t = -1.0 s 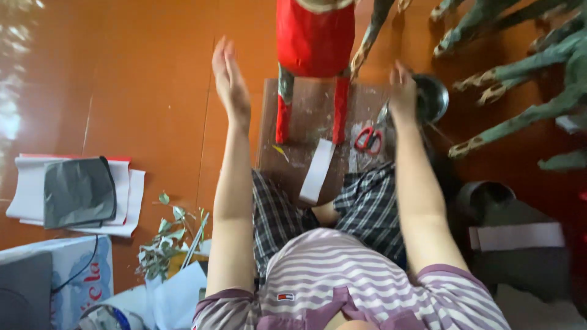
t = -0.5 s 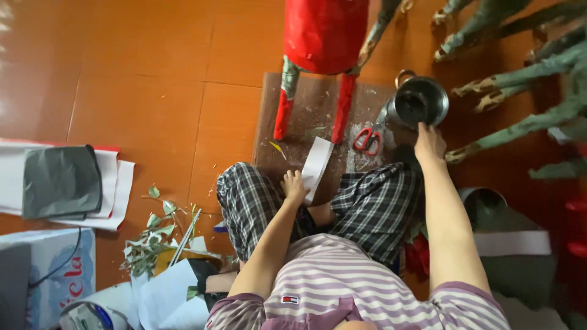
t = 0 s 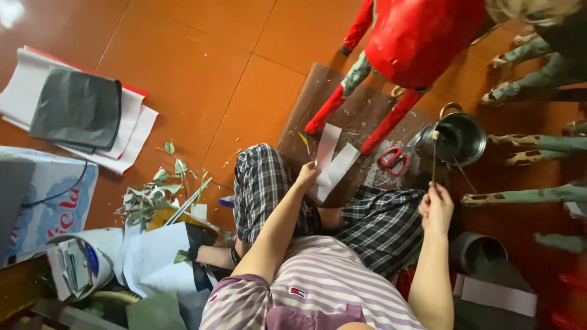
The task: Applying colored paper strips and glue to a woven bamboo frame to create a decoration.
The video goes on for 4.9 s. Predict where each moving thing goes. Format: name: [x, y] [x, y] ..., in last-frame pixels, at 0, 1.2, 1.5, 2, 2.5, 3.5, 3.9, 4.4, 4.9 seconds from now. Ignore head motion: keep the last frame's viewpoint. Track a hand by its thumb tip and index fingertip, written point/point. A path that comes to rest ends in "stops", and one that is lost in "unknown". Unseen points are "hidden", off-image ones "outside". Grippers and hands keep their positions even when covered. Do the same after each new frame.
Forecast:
paper strip, red with white back: [327, 148] [325, 156] [327, 153] [324, 153] [339, 160] [403, 41] outside hidden hidden
wooden glue applicator stick: [434, 161] [335, 202] [332, 205] [337, 149] [453, 158] hidden hidden hidden hidden
left hand: [324, 166]/[323, 163] [317, 171]/[324, 175] [319, 167]/[326, 170] [317, 169]/[323, 170] [326, 154]/[336, 156] [335, 5]/outside outside outside outside
right hand: [432, 185]/[430, 181] [347, 222]/[345, 215] [345, 224]/[343, 218] [341, 165]/[340, 157] [442, 182]/[450, 171] [432, 85]/[436, 73] outside outside outside

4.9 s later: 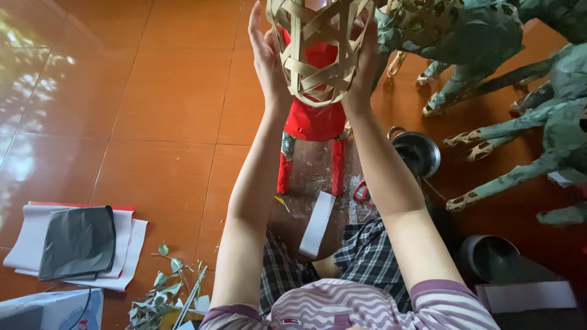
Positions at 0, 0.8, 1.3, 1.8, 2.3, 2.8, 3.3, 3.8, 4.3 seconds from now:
paper strip, white side showing: [316, 225] [316, 225] [316, 225] [316, 225] [332, 211] [325, 209] [320, 215] [321, 208] [322, 210]
wooden glue applicator stick: hidden hidden hidden hidden [426, 162] [368, 220] [336, 211] [343, 253] [338, 212]
left hand: [276, 29]/[254, 4] [293, 13]/[298, 14] [285, 50]/[293, 32] [247, 94]/[254, 85] [324, 239]/[314, 226] [323, 231]/[320, 225] [321, 238]/[324, 236] [317, 230]/[321, 230] [316, 231]/[322, 231]
right hand: [366, 36]/[361, 11] [366, 29]/[356, 15] [355, 69]/[348, 48] [380, 116]/[388, 106] [432, 184]/[431, 174] [385, 244]/[379, 240] [349, 232]/[346, 224] [358, 274]/[355, 271] [355, 238]/[347, 224]

